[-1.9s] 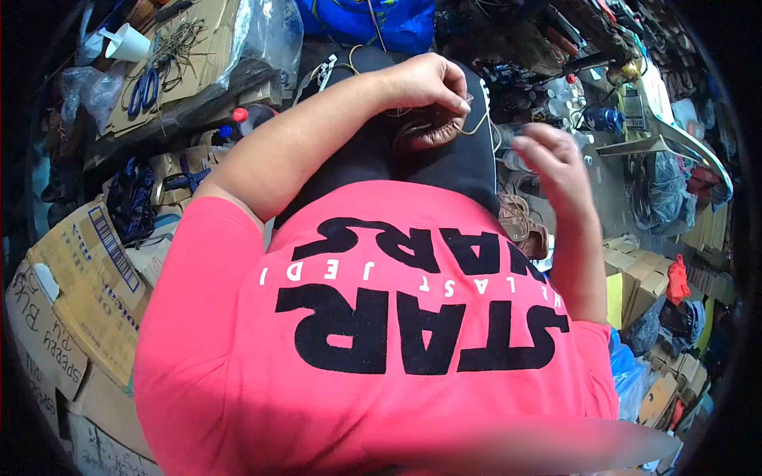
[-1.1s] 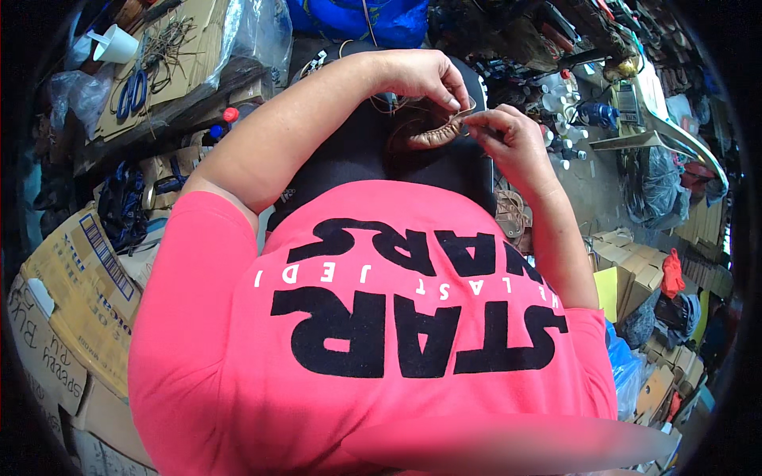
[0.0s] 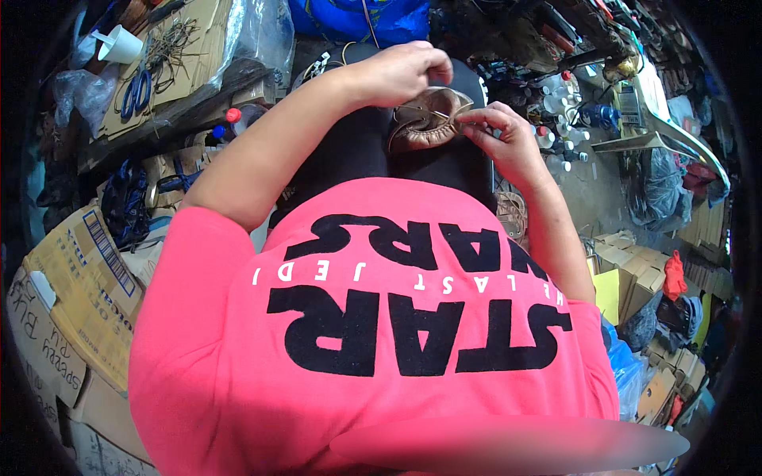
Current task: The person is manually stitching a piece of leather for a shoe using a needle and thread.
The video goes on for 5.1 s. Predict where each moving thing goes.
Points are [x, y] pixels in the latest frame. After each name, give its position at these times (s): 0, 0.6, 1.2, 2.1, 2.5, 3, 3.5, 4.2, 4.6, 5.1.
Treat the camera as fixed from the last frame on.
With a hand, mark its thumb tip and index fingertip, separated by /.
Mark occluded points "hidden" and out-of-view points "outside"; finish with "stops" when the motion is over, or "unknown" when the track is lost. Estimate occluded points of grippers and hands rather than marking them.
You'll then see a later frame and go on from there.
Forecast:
tan stitching thread with needles: [443, 115] [447, 121] [453, 124] [455, 124] [448, 117] [451, 118] [451, 117] [466, 120] [432, 110] [436, 109]
left hand: [422, 82]/[447, 78] [422, 119]/[434, 112] [422, 117]/[436, 111] [442, 119]/[443, 117] [435, 99]/[429, 103] [432, 118]/[439, 110] [425, 115]/[420, 109] [435, 116]/[434, 112] [330, 95]/[332, 92] [350, 120]/[347, 108]
right hand: [465, 131]/[462, 120] [475, 139]/[460, 122] [482, 133]/[463, 122] [466, 133]/[459, 117] [472, 134]/[459, 117] [468, 133]/[457, 117] [468, 120]/[473, 122] [490, 125]/[490, 119] [504, 137]/[502, 135] [485, 142]/[481, 131]

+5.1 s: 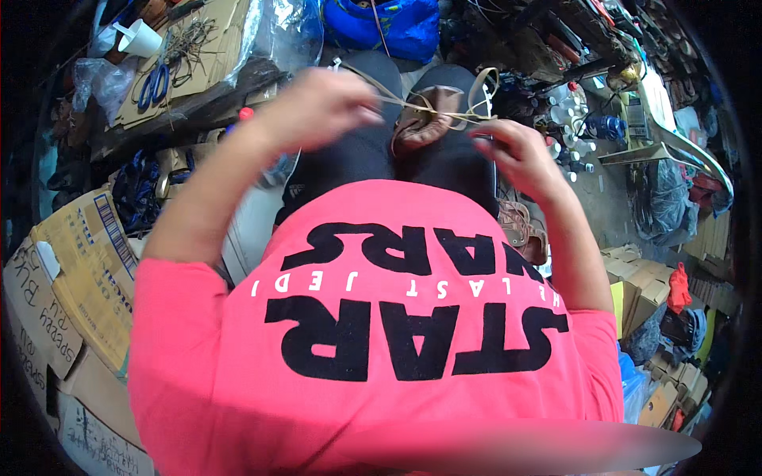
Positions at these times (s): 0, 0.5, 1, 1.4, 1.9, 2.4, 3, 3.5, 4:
brown leather shoe upper: [427, 119] [428, 122] [429, 121] [428, 127] [433, 129] [432, 135] [428, 122] [429, 121] [459, 119]
tan stitching thread with needles: [441, 113] [428, 112] [433, 112] [462, 116] [464, 123] [467, 134] [469, 107] [466, 118] [463, 125]
left hand: [358, 120]/[355, 110] [263, 58]/[265, 29] [303, 72]/[309, 73] [443, 113]/[447, 96] [448, 122]/[459, 118] [444, 126]/[464, 121] [407, 45]/[406, 65] [377, 32]/[368, 64] [63, 371]/[47, 184]
right hand: [488, 147]/[485, 136] [563, 190]/[565, 168] [524, 141]/[517, 144] [481, 114]/[478, 108] [477, 137]/[469, 126] [481, 134]/[467, 127] [515, 87]/[499, 88] [531, 124]/[521, 148] [519, 110]/[513, 89]

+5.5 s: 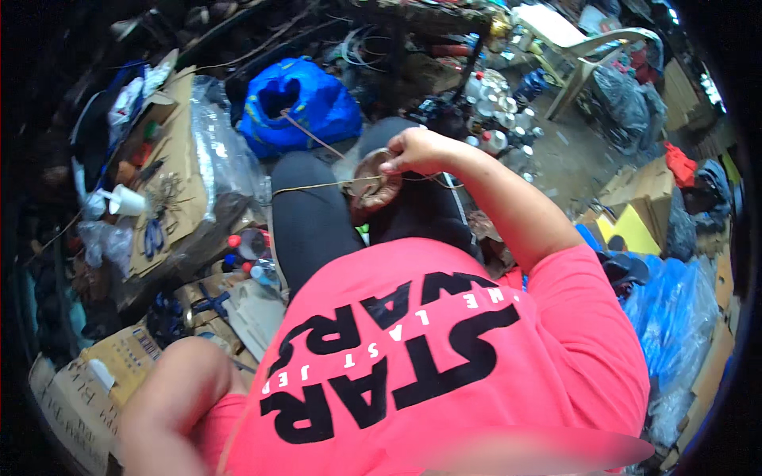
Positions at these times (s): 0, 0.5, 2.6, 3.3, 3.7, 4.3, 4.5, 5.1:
brown leather shoe upper: [376, 182] [356, 179] [295, 186] [300, 183] [302, 185] [302, 192] [301, 193] [288, 190]
tan stitching thread with needles: [351, 181] [351, 181] [387, 161] [386, 162] [385, 162] [386, 166] [387, 166] [369, 177]
right hand: [383, 174]/[398, 165] [377, 165]/[391, 166] [400, 157]/[390, 155] [402, 159]/[391, 157] [400, 165]/[390, 161] [402, 168]/[393, 163] [399, 168]/[391, 163] [403, 180]/[382, 170]

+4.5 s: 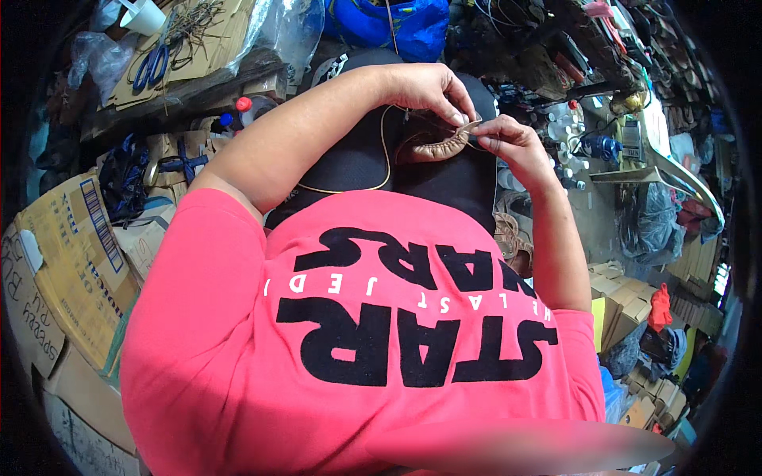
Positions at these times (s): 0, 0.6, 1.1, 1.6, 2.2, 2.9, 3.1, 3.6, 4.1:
brown leather shoe upper: [437, 138] [439, 133] [439, 136] [439, 136] [441, 135] [435, 132] [438, 135] [440, 134] [402, 122]
tan stitching thread with needles: [467, 131] [447, 131] [456, 130] [457, 130] [456, 127] [456, 127] [465, 134] [476, 129] [441, 110]
left hand: [460, 127]/[472, 122] [411, 125]/[430, 122] [424, 121]/[441, 119] [430, 127]/[444, 123] [433, 130]/[449, 121] [431, 126]/[427, 120] [432, 124]/[433, 121] [440, 126]/[439, 120] [364, 115]/[362, 113]
right hand: [477, 142]/[472, 131] [475, 157]/[465, 134] [486, 140]/[469, 130] [484, 141]/[468, 130] [481, 150]/[471, 129] [478, 130]/[480, 130] [481, 147]/[480, 142] [500, 125]/[501, 121] [538, 133]/[534, 136]

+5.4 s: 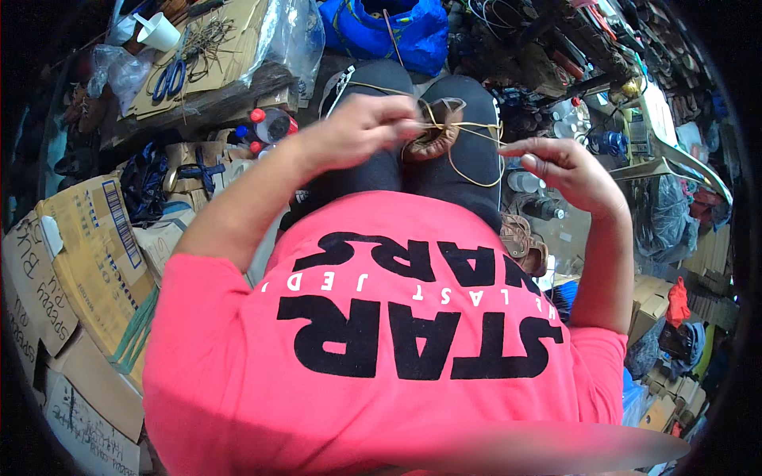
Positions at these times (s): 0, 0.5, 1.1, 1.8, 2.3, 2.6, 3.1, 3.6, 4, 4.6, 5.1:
tan stitching thread with needles: [462, 127] [437, 120] [432, 120] [463, 125] [464, 132] [470, 135] [433, 127] [456, 131] [459, 117] [443, 121] [397, 96]
left hand: [393, 128]/[392, 132] [255, 76]/[260, 62] [303, 79]/[306, 69] [454, 126]/[451, 122] [448, 133]/[462, 129] [449, 134]/[466, 128] [378, 143]/[372, 131] [388, 39]/[413, 69] [392, 33]/[391, 71] [332, 39]/[352, 55] [434, 161]/[436, 136]
right hand: [537, 159]/[519, 153] [586, 194]/[586, 177] [540, 148]/[534, 139] [476, 131]/[473, 122] [482, 146]/[473, 137] [487, 138]/[473, 134] [472, 145]/[477, 134] [536, 128]/[520, 147] [499, 100]/[494, 102] [541, 160]/[529, 154] [454, 113]/[457, 110]

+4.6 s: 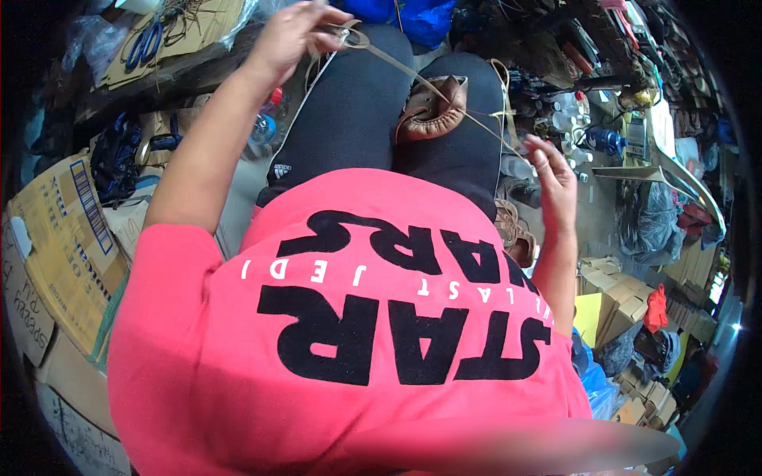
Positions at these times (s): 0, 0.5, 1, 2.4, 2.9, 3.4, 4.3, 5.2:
brown leather shoe upper: [432, 109] [449, 112] [458, 112] [435, 61] outside [356, 29] [340, 17] [336, 13]
tan stitching thread with needles: [445, 100] [396, 67] [403, 73] [485, 92] [484, 5] [458, 50] [432, 38] [438, 30]
left hand: outside/[350, 18] [430, 142]/[436, 115] [436, 138]/[446, 119] [437, 81]/[435, 61] outside [382, 69]/[384, 41] [403, 66]/[400, 37] [392, 38]/[384, 18]
right hand: [543, 154]/[531, 145] [458, 92]/[461, 90] [474, 98]/[473, 107] [530, 192]/[526, 182] [534, 154]/[530, 153] [518, 103]/[513, 97] outside unknown

